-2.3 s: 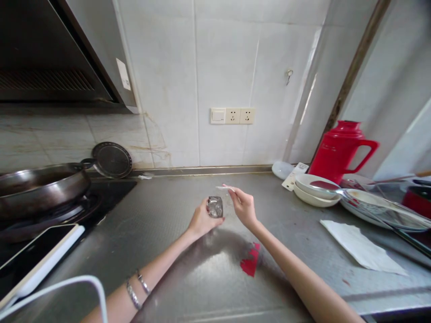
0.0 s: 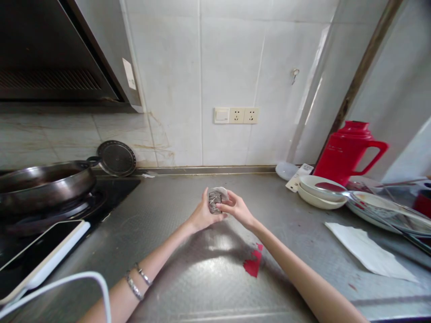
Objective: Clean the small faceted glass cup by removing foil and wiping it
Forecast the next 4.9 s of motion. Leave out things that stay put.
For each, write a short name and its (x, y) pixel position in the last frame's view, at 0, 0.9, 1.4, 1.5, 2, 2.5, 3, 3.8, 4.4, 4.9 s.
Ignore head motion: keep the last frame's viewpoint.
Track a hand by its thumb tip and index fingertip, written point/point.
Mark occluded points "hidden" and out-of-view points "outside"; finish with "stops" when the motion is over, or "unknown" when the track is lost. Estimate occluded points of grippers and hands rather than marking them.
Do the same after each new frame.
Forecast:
small faceted glass cup: (215, 201) (217, 207) (216, 206) (218, 207) (214, 204) (223, 212) (220, 212) (218, 208) stops
small folded white wipe: (223, 191) (224, 195) (223, 195) (225, 191) (220, 198) (224, 199) (218, 202) (218, 197) (226, 200) (220, 196)
left hand: (225, 216)/(209, 187) (225, 221)/(218, 196) (222, 220)/(216, 197) (223, 221)/(217, 197) (220, 215)/(214, 195) (225, 226)/(223, 201) (226, 225)/(222, 200) (225, 219)/(219, 200) stops
right hand: (217, 205)/(216, 192) (224, 192)/(221, 201) (228, 195)/(222, 197) (231, 191)/(226, 191) (226, 199)/(221, 199) (227, 199)/(222, 201) (224, 207)/(214, 206) (225, 203)/(216, 198) stops

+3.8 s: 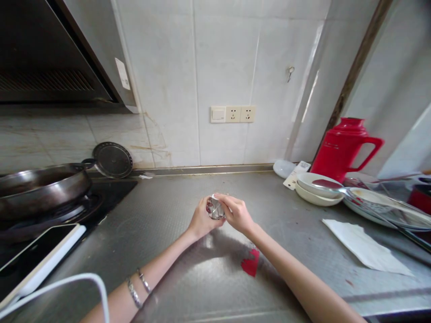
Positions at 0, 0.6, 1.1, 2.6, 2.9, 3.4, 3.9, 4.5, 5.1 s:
small folded white wipe: (215, 197) (223, 200) (216, 196) (223, 194) (215, 197) (211, 205) (219, 192) stops
left hand: (222, 219)/(216, 200) (221, 217)/(215, 201) (222, 217)/(216, 199) (223, 217)/(217, 200) (223, 218)/(218, 201) (221, 215)/(219, 203) (222, 209)/(219, 204) (216, 203)/(220, 203) (223, 218)/(214, 198)
right hand: (222, 203)/(212, 198) (222, 201)/(215, 201) (222, 200)/(214, 198) (228, 195)/(221, 193) (224, 202)/(215, 199) (219, 206)/(211, 205) (223, 194)/(215, 192) (212, 215)/(212, 189) (215, 200)/(212, 192)

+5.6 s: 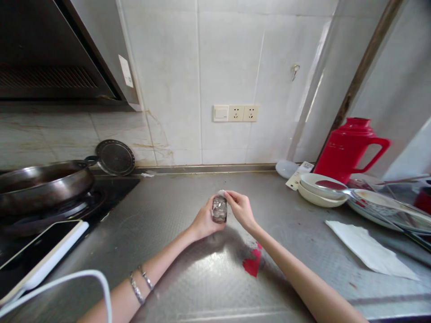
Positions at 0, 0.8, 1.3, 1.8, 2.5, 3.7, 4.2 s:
small folded white wipe: (222, 193) (222, 195) (216, 199) (218, 197) (220, 197) (216, 200) (220, 195)
right hand: (225, 193)/(219, 195) (224, 196)/(217, 199) (223, 205)/(212, 201) (225, 201)/(215, 196) (225, 199)/(215, 196) (224, 207)/(211, 203) (226, 199)/(218, 194)

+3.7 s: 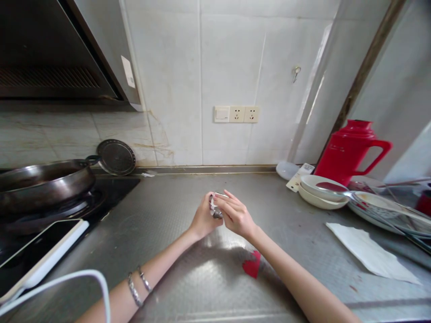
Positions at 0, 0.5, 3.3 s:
right hand: (224, 208)/(211, 204) (227, 200)/(218, 194) (222, 214)/(210, 210)

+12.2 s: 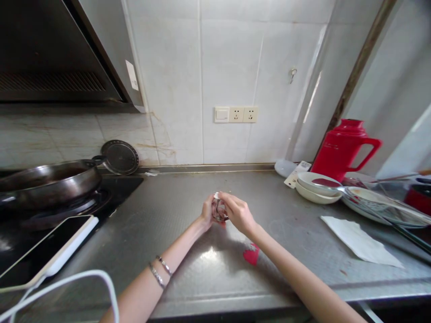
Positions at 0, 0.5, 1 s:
small folded white wipe: (217, 196) (211, 208) (215, 205)
left hand: (216, 193)/(227, 207) (214, 195)/(222, 201) (213, 196)/(223, 199)
right hand: (226, 202)/(216, 197) (219, 222)/(211, 218) (227, 216)/(215, 215)

